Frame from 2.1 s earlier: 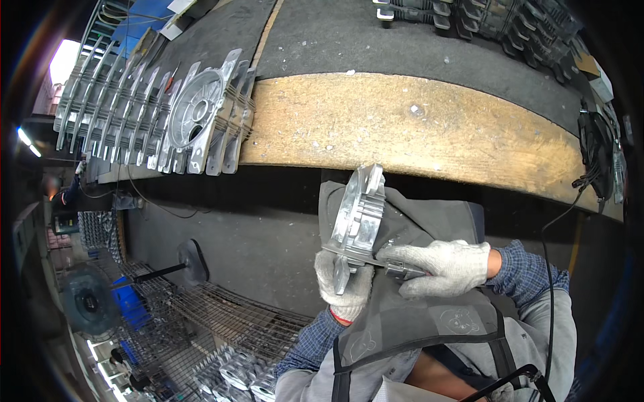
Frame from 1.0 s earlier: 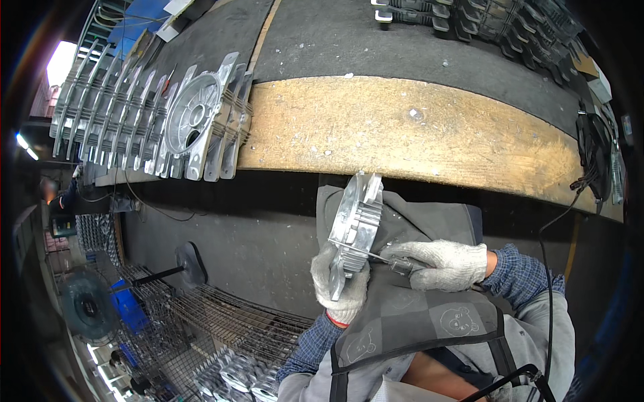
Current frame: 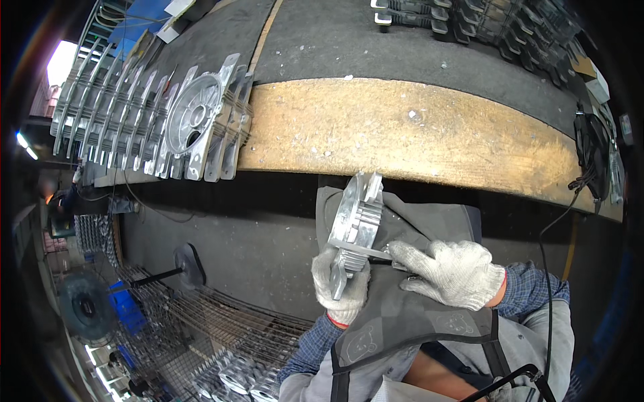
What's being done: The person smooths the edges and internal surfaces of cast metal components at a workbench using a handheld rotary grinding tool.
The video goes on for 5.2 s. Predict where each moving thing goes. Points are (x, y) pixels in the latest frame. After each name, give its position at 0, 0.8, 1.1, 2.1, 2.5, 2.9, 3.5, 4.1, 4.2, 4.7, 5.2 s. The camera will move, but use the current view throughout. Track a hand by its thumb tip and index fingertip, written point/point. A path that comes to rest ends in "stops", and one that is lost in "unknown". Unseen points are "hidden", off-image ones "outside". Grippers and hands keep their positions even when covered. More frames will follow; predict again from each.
round finned aluminum casting: (355, 227) (348, 234) (345, 236) (345, 237) (344, 237) (344, 237) (346, 238) (350, 236) (351, 236) (348, 232) (320, 258)
handheld power filing tool: (401, 261) (401, 249) (392, 256) (403, 248) (398, 246) (413, 250) (404, 244) (412, 242) (405, 241) (429, 224) (377, 171)
left hand: (363, 264)/(340, 252) (345, 253)/(334, 262) (354, 260)/(336, 258) (351, 256)/(331, 262) (353, 255)/(332, 260) (352, 252)/(331, 261) (351, 258)/(335, 258) (352, 261)/(332, 258) (353, 259)/(332, 258) (351, 254)/(322, 252) (318, 277)/(294, 259)
right hand: (410, 295)/(394, 251) (414, 267)/(388, 237) (402, 277)/(374, 241) (413, 270)/(389, 232) (413, 263)/(378, 236) (430, 268)/(395, 237) (414, 263)/(389, 233) (423, 259)/(394, 230) (417, 260)/(393, 230) (428, 246)/(409, 202) (374, 204)/(366, 176)

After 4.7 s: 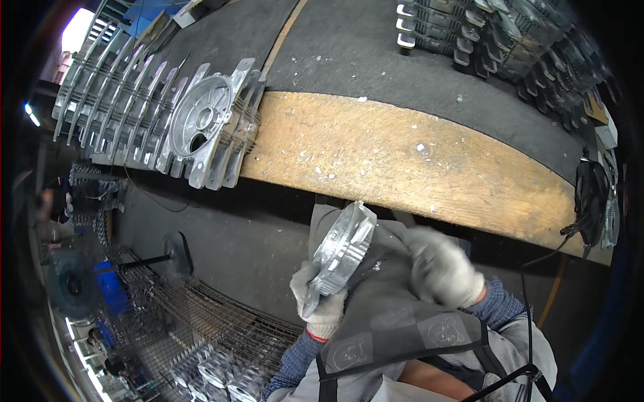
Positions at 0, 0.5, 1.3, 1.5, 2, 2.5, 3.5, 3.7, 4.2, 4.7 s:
round finned aluminum casting: (342, 252) (313, 276) (347, 252) (354, 245) (349, 245) (346, 248) (346, 247) (346, 248) (342, 250) (333, 256)
handheld power filing tool: (421, 259) (378, 202) (395, 213) (393, 283) (377, 315) (385, 282) (388, 287) (385, 289) (391, 271) (385, 270)
left hand: (343, 273)/(315, 268) (309, 291)/(287, 272) (352, 278)/(330, 261) (357, 281)/(333, 262) (353, 281)/(328, 259) (346, 286)/(324, 264) (348, 287)/(324, 266) (348, 286)/(325, 265) (341, 286)/(321, 265) (331, 291)/(311, 268)
right hand: (417, 280)/(405, 235) (372, 235)/(367, 203) (389, 249)/(394, 190) (397, 315)/(390, 260) (390, 335)/(359, 299) (400, 296)/(375, 270) (396, 310)/(375, 272) (394, 312)/(373, 276) (400, 288)/(378, 261) (392, 289)/(368, 253)

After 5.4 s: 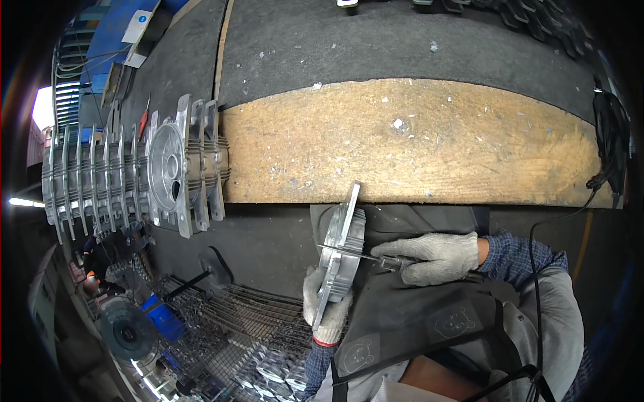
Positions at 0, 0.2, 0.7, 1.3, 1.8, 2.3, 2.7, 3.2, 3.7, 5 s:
round finned aluminum casting: (340, 253) (339, 254) (341, 250) (334, 246) (308, 274) (318, 262) (323, 279) (339, 242) (305, 255) (337, 245)
handheld power filing tool: (389, 262) (380, 259) (391, 258) (391, 189) (365, 198) (354, 250) (317, 232) (413, 297) (399, 292) (380, 298)
left hand: (347, 289)/(320, 272) (346, 287)/(323, 272) (348, 286)/(321, 269) (341, 280)/(316, 264) (306, 304)/(291, 277) (324, 261)/(310, 246) (347, 285)/(327, 276) (359, 274)/(332, 277) (329, 283)/(301, 276) (356, 268)/(334, 268)
right hand: (404, 276)/(374, 250) (394, 270)/(367, 249) (399, 283)/(380, 241) (399, 223)/(394, 175) (363, 242)/(361, 194) (359, 279)/(331, 237) (337, 267)/(312, 225) (427, 314)/(408, 279) (408, 323)/(390, 275) (392, 321)/(367, 284)

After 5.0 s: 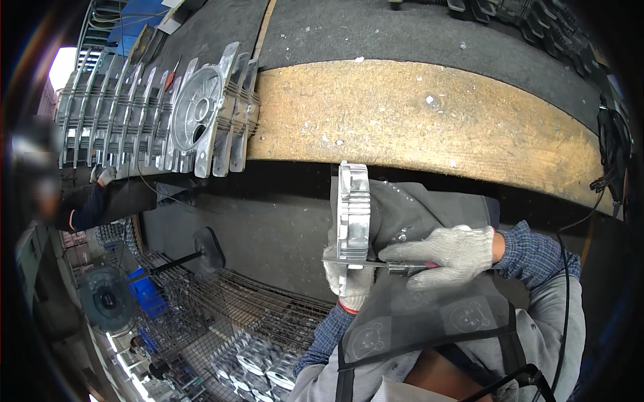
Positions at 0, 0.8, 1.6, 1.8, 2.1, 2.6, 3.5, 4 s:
handheld power filing tool: (401, 266) (401, 264) (405, 255) (402, 256) (405, 245) (384, 241) (393, 231) (398, 229)
left hand: (369, 245)/(347, 242) (355, 251)/(341, 243) (369, 246)/(351, 243) (367, 245)/(349, 242) (365, 245)/(348, 244) (363, 251)/(341, 241) (358, 247)/(343, 241) (355, 244)/(342, 242)
right hand: (413, 289)/(387, 252) (413, 289)/(389, 249) (415, 283)/(391, 247) (411, 281)/(386, 243) (414, 272)/(389, 230) (388, 264)/(375, 231) (406, 246)/(385, 234) (410, 241)/(389, 225)

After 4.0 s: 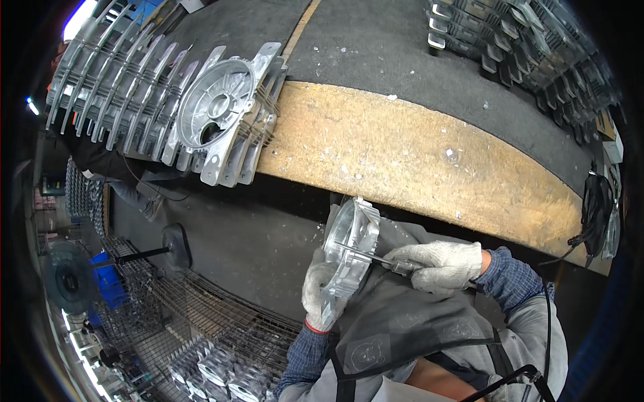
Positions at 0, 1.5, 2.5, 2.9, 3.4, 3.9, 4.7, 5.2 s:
round finned aluminum casting: (348, 251) (313, 211) (397, 148) (434, 156) (192, 190) (157, 99) (207, 93) (206, 103)
handheld power filing tool: (401, 266) (469, 206) (502, 182) (503, 180) (503, 181) stops
left hand: (350, 273)/(339, 271) (311, 278)/(290, 222) (385, 202)/(383, 195) (429, 217)/(401, 178) (223, 305)/(162, 250) (190, 158)/(152, 141) (258, 117)/(234, 85) (440, 273)/(439, 262)
right hand: (413, 280)/(389, 260) (460, 237)/(463, 191) (492, 199)/(499, 170) (493, 197)/(499, 167) (493, 199)/(499, 169) (498, 197)/(503, 167) (497, 201)/(503, 170) (501, 186)/(506, 164)

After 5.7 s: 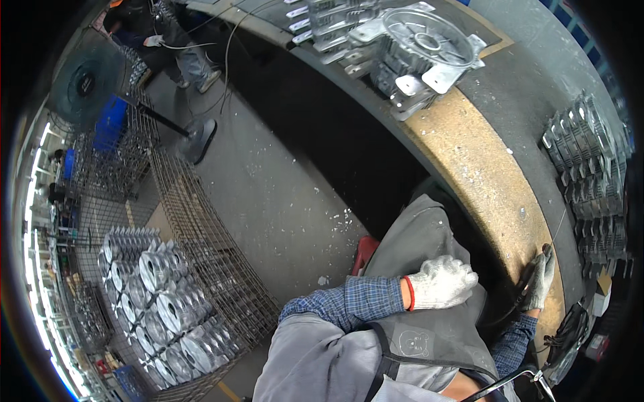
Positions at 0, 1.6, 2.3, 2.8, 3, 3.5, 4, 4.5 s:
left hand: (465, 293)/(464, 283) (461, 293)/(459, 281) (461, 293)/(460, 281) (467, 294)/(471, 282) (478, 293)/(482, 281) (481, 291)/(482, 281) (475, 286)/(479, 274) (476, 287)/(478, 275)
right hand: (540, 254)/(545, 244) (539, 255)/(543, 245) (540, 256)/(545, 247) (524, 269)/(536, 250) (522, 273)/(536, 252) (515, 272)/(531, 249) (520, 275)/(533, 252) (520, 275)/(533, 253)

